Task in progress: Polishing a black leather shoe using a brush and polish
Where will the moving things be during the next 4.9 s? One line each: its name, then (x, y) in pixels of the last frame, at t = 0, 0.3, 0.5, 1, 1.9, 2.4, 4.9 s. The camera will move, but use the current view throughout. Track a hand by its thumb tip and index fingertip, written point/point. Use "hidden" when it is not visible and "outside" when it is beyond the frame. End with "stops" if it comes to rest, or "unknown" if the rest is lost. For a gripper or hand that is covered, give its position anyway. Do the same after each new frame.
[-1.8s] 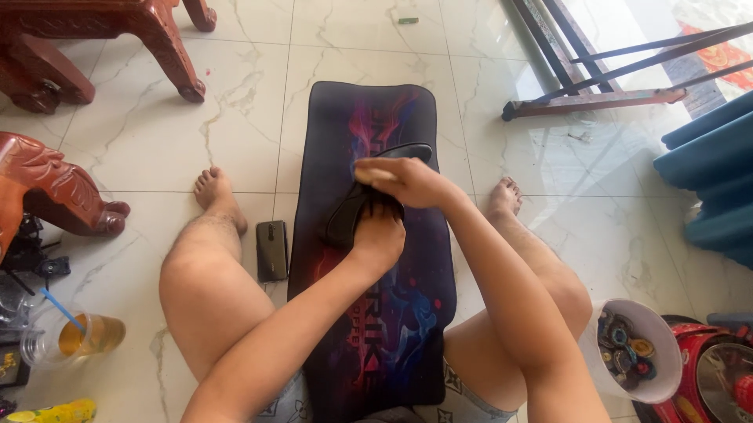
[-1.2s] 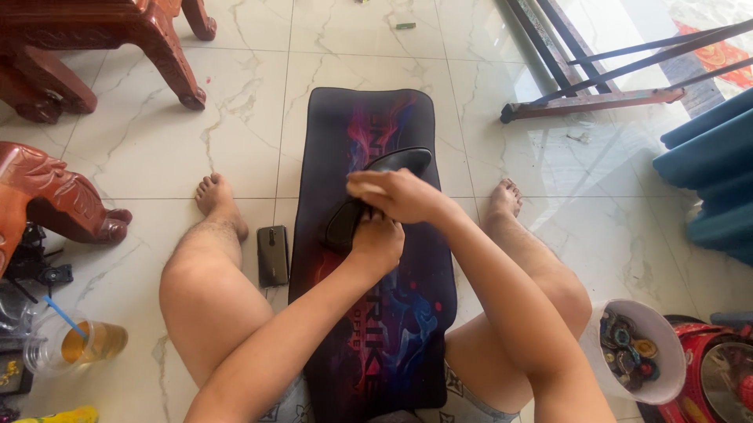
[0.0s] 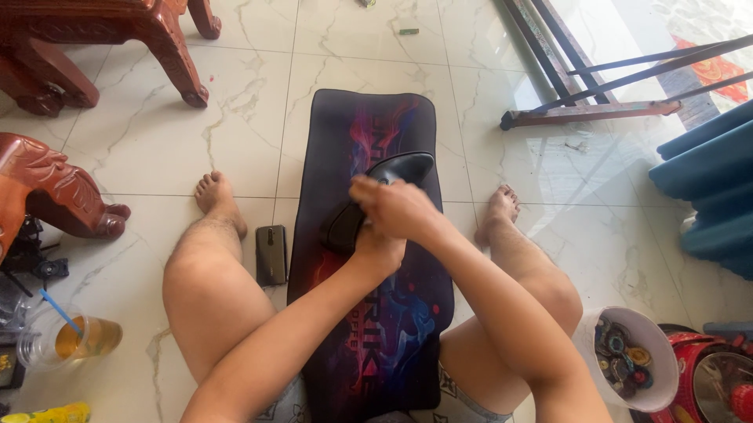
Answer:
black leather shoe: (375, 196) (373, 197) (374, 196) (373, 198) (375, 200) (376, 199) (352, 141)
small wooden shoe brush: (365, 192) (369, 182) (361, 201) (381, 173) (382, 172) (391, 167) hidden
left hand: (389, 250)/(388, 242) (388, 247)/(387, 243) (392, 250)/(390, 245) (391, 256)/(390, 231) (394, 252)/(390, 227) (395, 250)/(392, 228) (374, 196)/(373, 179)
right hand: (372, 209)/(355, 191) (370, 196)/(357, 172) (359, 213)/(342, 196) (386, 188)/(373, 162) (386, 182)/(368, 155) (396, 179)/(379, 153) unknown

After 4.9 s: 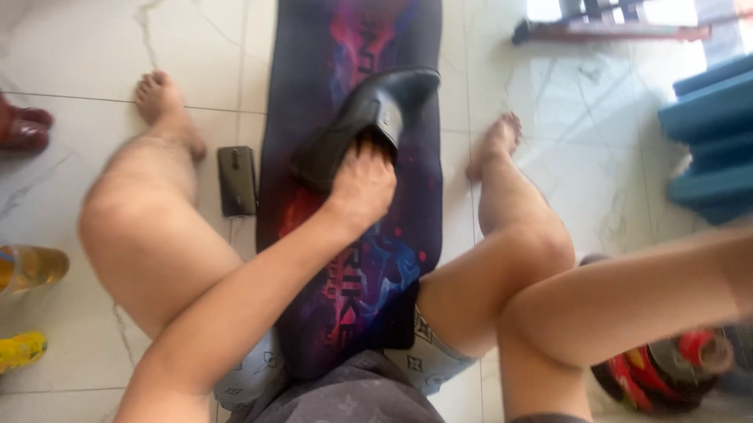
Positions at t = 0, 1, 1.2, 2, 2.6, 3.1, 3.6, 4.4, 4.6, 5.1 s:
black leather shoe: (362, 121) (381, 171) (379, 178) (379, 177) (378, 180) (379, 179) (377, 182) (375, 180) (376, 181) (381, 180)
small wooden shoe brush: hidden (388, 144) (415, 128) (430, 128) (395, 147) (428, 130) (407, 141) (386, 145) (401, 136) (364, 171)
left hand: (384, 180)/(383, 161) (399, 224)/(399, 203) (397, 228)/(396, 207) (397, 231)/(396, 208) (398, 228)/(397, 207) (399, 227)/(398, 207) (398, 229)/(397, 208) (398, 228)/(397, 208) (399, 227)/(398, 209) (410, 240)/(400, 215)

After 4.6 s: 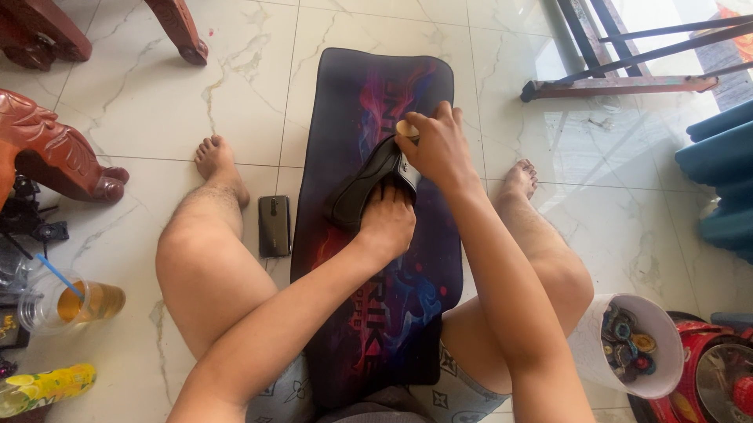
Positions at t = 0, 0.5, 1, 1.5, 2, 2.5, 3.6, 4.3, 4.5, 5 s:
black leather shoe: (380, 175) (385, 174) (384, 174) (383, 176) (387, 175) (387, 170) (376, 179) (405, 179) (405, 196) (395, 198)
small wooden shoe brush: (407, 129) (369, 166) (360, 168) (355, 168) (336, 196) (359, 165) (392, 141) (388, 159) (382, 169) (376, 165)
grey smartphone in clear case: (274, 226) (274, 226) (274, 226) (274, 226) (274, 226) (274, 226) (274, 226) (274, 226) (274, 226) (271, 210)
left hand: (402, 223)/(402, 204) (414, 236)/(404, 211) (412, 235)/(400, 210) (413, 234)/(401, 217) (410, 230)/(399, 218) (410, 230)/(399, 223) (413, 235)/(400, 207) (402, 210)/(403, 209) (300, 134)/(304, 136) (273, 202)/(251, 197)
right hand: (395, 142)/(404, 120) (363, 175)/(361, 152) (355, 186)/(351, 159) (347, 185)/(341, 165) (329, 204)/(324, 190) (351, 185)/(352, 159) (386, 156)/(394, 137) (386, 169)/(393, 155) (382, 178)/(391, 167) (377, 174)/(387, 161)

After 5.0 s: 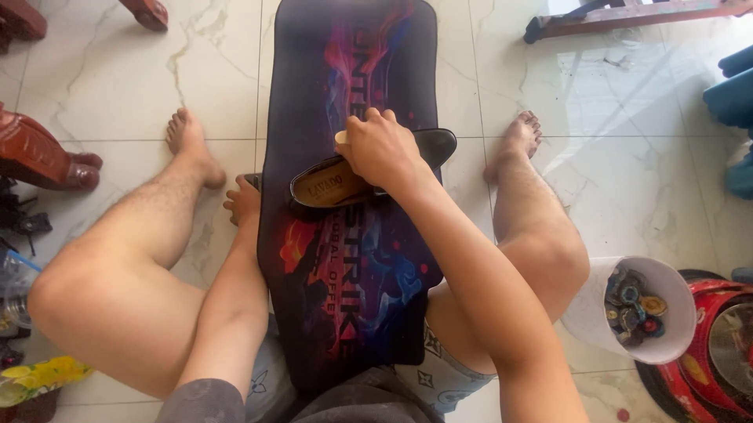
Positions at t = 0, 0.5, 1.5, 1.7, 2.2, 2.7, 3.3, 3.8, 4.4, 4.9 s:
black leather shoe: (369, 174) (372, 175) (373, 170) (374, 171) (372, 168) (335, 140) (340, 162) (350, 157) (349, 163) (348, 151)
small wooden shoe brush: (344, 139) (345, 141) (344, 139) (346, 138) (410, 94) (403, 88) (344, 135) (313, 178) (317, 159) (303, 207)
grey smartphone in clear case: (251, 194) (221, 96) (317, 54) (318, 52) (173, 50) stops
left hand: (259, 183)/(236, 179) (241, 90)/(199, 60) (332, 50)/(307, 37) (335, 48)/(311, 39) (358, 211)/(351, 179) (346, 151)/(328, 148) (290, 171)/(308, 158) (318, 155)/(327, 146) (318, 155)/(330, 144) (321, 154)/(351, 127)
right hand: (345, 149)/(357, 132) (345, 145)/(359, 136) (344, 142)/(358, 131) (344, 143)/(359, 133) (399, 94)/(414, 90) (388, 97)/(408, 79) (338, 161)/(336, 125) (315, 196)/(304, 163) (317, 185)/(309, 157) (311, 214)/(298, 187)

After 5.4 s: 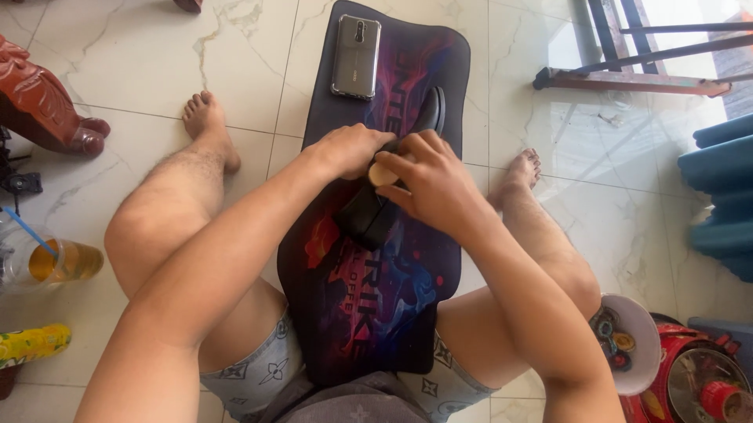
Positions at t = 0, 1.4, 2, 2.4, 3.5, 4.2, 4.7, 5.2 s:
black leather shoe: (389, 174) (382, 174) (382, 174) (380, 178) (381, 185) (383, 184) (378, 186) (387, 161)
small wooden shoe brush: (384, 174) (399, 147) (381, 177) (405, 159) (442, 121) (446, 118) (441, 129) (436, 124)
left hand: (372, 164)/(396, 146) (357, 157)/(388, 149) (360, 159)/(385, 151) (358, 162)/(387, 156) (354, 165)/(375, 160) (356, 163)/(368, 167) (353, 156)/(363, 165) (360, 160)/(355, 154)
right hand: (375, 199)/(372, 167) (409, 161)/(395, 126) (394, 185)/(376, 155) (414, 173)/(397, 139) (437, 130)/(419, 110) (443, 127)/(426, 108) (438, 141)/(416, 120) (436, 135)/(433, 113)

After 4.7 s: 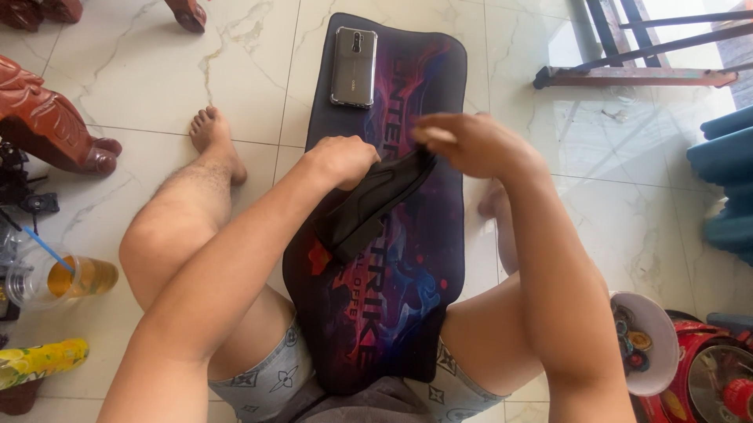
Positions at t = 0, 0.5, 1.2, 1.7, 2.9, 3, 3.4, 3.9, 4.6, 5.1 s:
black leather shoe: (378, 194) (386, 170) (378, 181) (388, 159) (397, 144) (396, 148) (390, 153) (376, 180) stops
small wooden shoe brush: (434, 136) (430, 132) (423, 119) (403, 119) (359, 180) (355, 200) (387, 159) (360, 192) (385, 141) (415, 115)
left hand: (353, 166)/(363, 174) (360, 169)/(355, 164) (355, 172)/(351, 178) (368, 150)/(360, 143) (339, 200)/(365, 155) (335, 195)/(368, 151) (333, 206)/(364, 164) (344, 216)/(343, 195) (353, 216)/(362, 139) (347, 212)/(360, 143)
right hand: (432, 148)/(410, 129) (431, 143)/(428, 122) (419, 135)/(415, 112) (409, 129)/(406, 94) (373, 198)/(356, 158) (371, 213)/(348, 175) (392, 180)/(371, 153) (375, 201)/(349, 173) (393, 159)/(376, 123) (418, 132)/(412, 97)

